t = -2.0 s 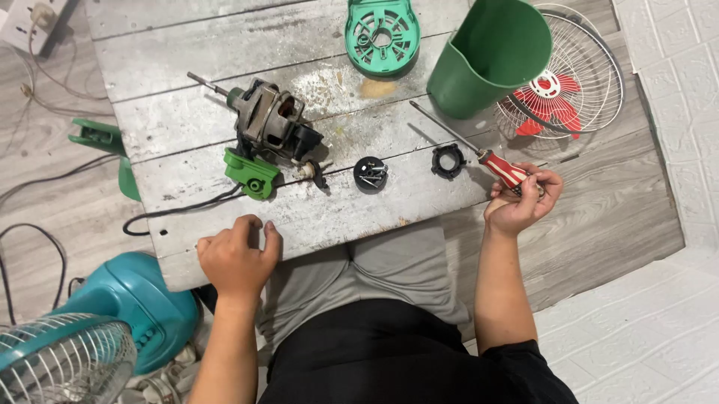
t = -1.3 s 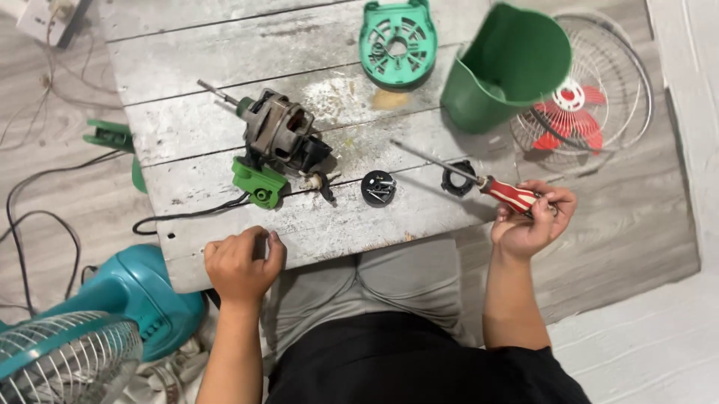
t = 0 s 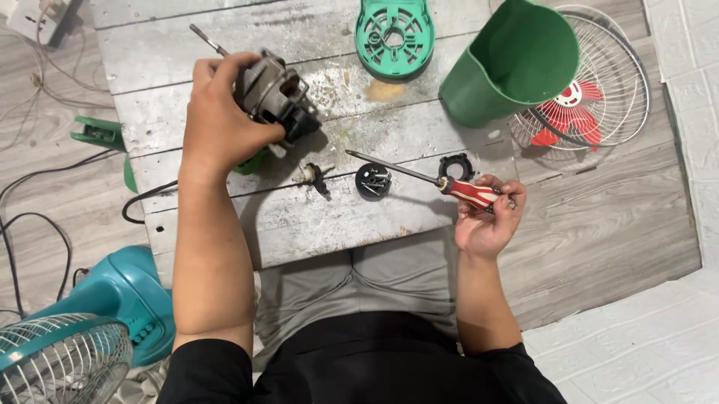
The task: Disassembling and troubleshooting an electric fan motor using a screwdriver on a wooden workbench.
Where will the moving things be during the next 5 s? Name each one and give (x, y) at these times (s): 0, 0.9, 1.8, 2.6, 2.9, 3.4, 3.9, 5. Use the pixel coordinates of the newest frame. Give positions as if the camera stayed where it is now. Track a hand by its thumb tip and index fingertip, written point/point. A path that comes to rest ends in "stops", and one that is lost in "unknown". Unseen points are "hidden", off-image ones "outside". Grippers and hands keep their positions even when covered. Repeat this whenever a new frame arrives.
red flag-pattern screwdriver: (445, 185) (380, 113) (371, 129) (349, 140) (350, 139) (341, 124) (346, 109) (404, 125)
metal fan motor assembly: (270, 92) (182, 67) (224, 90) (211, 79) (212, 80) (215, 72) (225, 76) (179, 91)
left hand: (273, 128)/(256, 60) (189, 106)/(153, 31) (219, 125)/(203, 57) (204, 116)/(186, 41) (208, 115)/(184, 40) (222, 94)/(187, 57) (235, 93)/(196, 64) (161, 112)/(139, 54)
right hand: (504, 197)/(508, 190) (444, 122)/(469, 114) (432, 130)/(459, 125) (398, 158)/(435, 151) (401, 156)/(438, 149) (386, 155)/(402, 124) (384, 135)/(406, 114) (495, 120)/(506, 86)

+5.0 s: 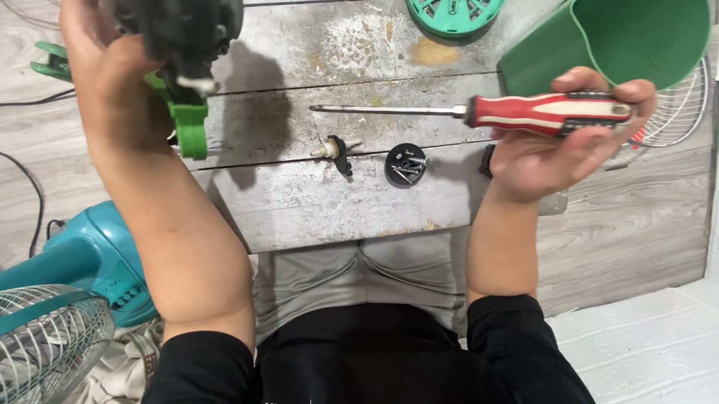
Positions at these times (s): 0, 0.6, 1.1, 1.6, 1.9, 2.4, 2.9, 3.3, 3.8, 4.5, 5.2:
red flag-pattern screwdriver: (472, 111) (481, 116) (495, 117) (499, 105) (473, 106) (451, 104) (440, 109) (437, 141) (432, 148) (433, 145) (437, 135)
metal fan motor assembly: (180, 25) (175, 46) (184, 44) (216, 27) (231, 27) (242, 31) (254, 31) (274, 43) (271, 43) (275, 48) (278, 46)
left hand: (150, 50)/outside (152, 88)/outside (148, 99)/outside (191, 70)/outside (221, 60)/outside (235, 65)/outside (262, 66)/(222, 16) (287, 79)/(246, 17) (282, 83)/(237, 2) (286, 80)/(247, 12) (289, 78)/(248, 13)
right hand: (602, 129)/(628, 86) (616, 133)/(632, 80) (631, 121)/(648, 72) (635, 142)/(654, 92) (599, 158)/(629, 110) (570, 153)/(607, 110) (536, 156)/(579, 120) (492, 181)/(524, 151) (474, 193)/(501, 172) (494, 188)/(509, 157) (521, 193)/(546, 145)

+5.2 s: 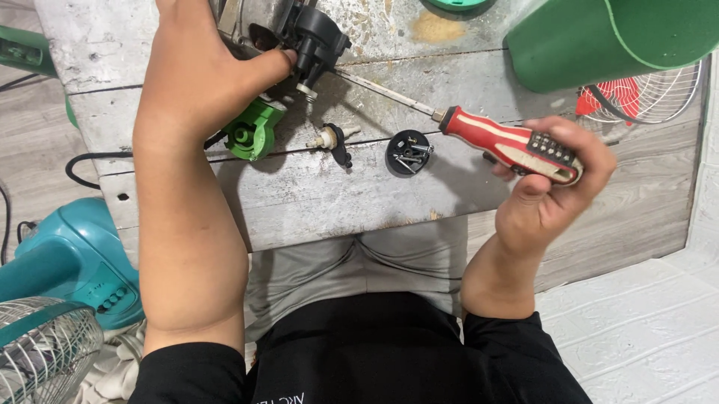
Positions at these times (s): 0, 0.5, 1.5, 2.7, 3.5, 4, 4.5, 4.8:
red flag-pattern screwdriver: (449, 120) (442, 121) (448, 119) (449, 122) (447, 126) (445, 132) stops
right hand: (541, 182)/(567, 131) (498, 163)/(537, 148) (526, 158)/(561, 117) (520, 153)/(571, 123) (525, 156)/(547, 134) (497, 178)/(547, 156) (486, 181)/(551, 190) (496, 175)/(554, 181)

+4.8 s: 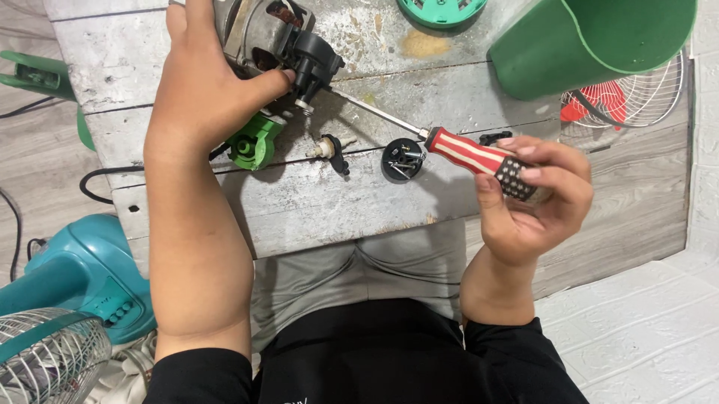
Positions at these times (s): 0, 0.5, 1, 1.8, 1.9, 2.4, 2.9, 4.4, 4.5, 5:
red flag-pattern screwdriver: (433, 139) (470, 135) (526, 159) (546, 200) (550, 205) (563, 178) (544, 126) (515, 94) (508, 84) (500, 75)
metal fan motor assembly: (270, 34) (268, 36) (274, 64) (287, 61) stops
small metal screw: hidden (360, 82) (396, 106) (397, 153) (396, 155) (359, 174) hidden (389, 124) stops
left hand: (280, 79)/outside (282, 78)/outside (289, 117)/(244, 6) (411, 152)/(405, 137) (410, 155)/(405, 141) (375, 177)/(378, 168) (391, 115)/(396, 90) (334, 60)/(332, 36) (344, 69)/(340, 44) (339, 73)/(335, 51)
right hand: (482, 175)/(534, 178) (527, 163)/(567, 178) (602, 178)/(630, 190) (637, 228)/(663, 234) (640, 232)/(668, 236) (640, 205)/(664, 204) (602, 168)/(615, 179) (562, 131)/(579, 146) (555, 121)/(569, 139) (543, 115)/(554, 133)

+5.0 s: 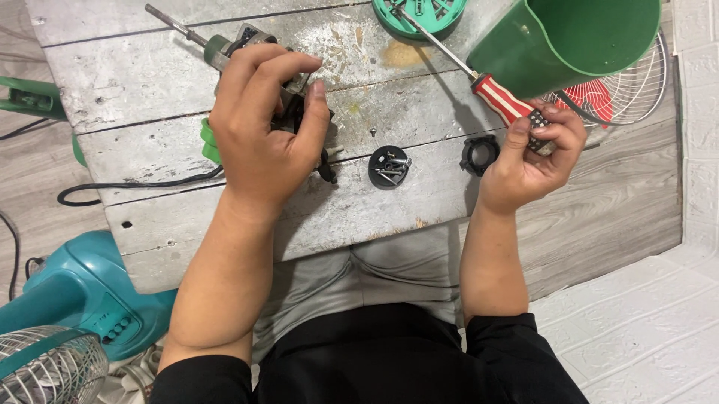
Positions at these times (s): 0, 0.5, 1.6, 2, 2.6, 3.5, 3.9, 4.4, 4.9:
red flag-pattern screwdriver: (480, 82) (497, 111) (522, 165) (529, 179) (480, 173) (475, 205) (449, 225) (432, 232) (426, 231)
metal fan motor assembly: (265, 74) (265, 74) (265, 74) (265, 74) (276, 72) (241, 51) (246, 47) (238, 49) (238, 51)
left hand: (319, 87)/(312, 67) (341, 96)/(338, 61) (389, 128)/(385, 108) (324, 103)/(275, 35) (325, 123)/(253, 19) (248, 121)/outside (281, 128)/outside (284, 133)/outside (289, 137)/outside
right hand: (523, 119)/(535, 136) (557, 153)/(573, 162) (589, 196)/(599, 202) (583, 202)/(591, 193) (548, 189)/(551, 183) (563, 284)/(600, 258) (510, 324)/(554, 310) (491, 335)/(537, 327) (485, 339)/(526, 333)

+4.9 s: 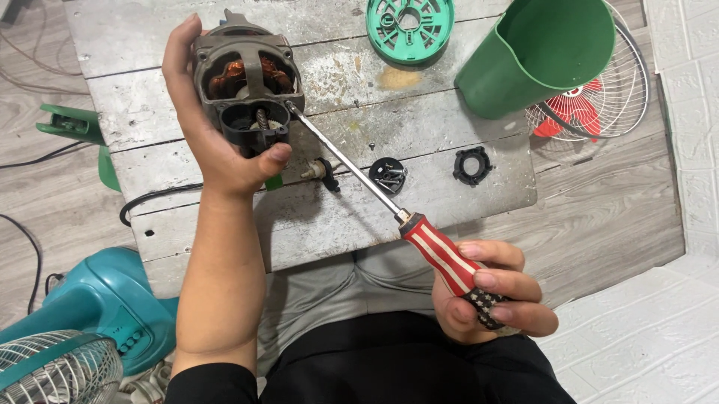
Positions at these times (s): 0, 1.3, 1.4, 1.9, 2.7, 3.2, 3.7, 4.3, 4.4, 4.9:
red flag-pattern screwdriver: (410, 224) (404, 210) (398, 221) (416, 229) (421, 217) (423, 212) (430, 221) (436, 219) (434, 208) (438, 211)
metal fan motor assembly: (247, 81) (211, 86) (210, 88) (206, 111) (186, 129) (192, 126) (206, 125) (214, 128) (212, 128) (220, 126)
left hand: (289, 147)/(196, 26) (296, 146)/(147, 70) (295, 148)/(137, 79) (303, 175)/(146, 118) (302, 178)/(130, 158) (267, 145)/(136, 163) (315, 165)/(155, 160) (269, 157)/(166, 157) (317, 184)/(159, 157) (241, 136)/(170, 155)
right hand: (467, 318)/(503, 309) (448, 283)/(467, 301) (432, 283)/(475, 322) (453, 284)/(532, 306) (453, 260)/(517, 274) (459, 260)/(524, 263) (467, 270)/(531, 283) (503, 294)/(541, 242) (545, 280)/(531, 213) (514, 275)/(542, 244)

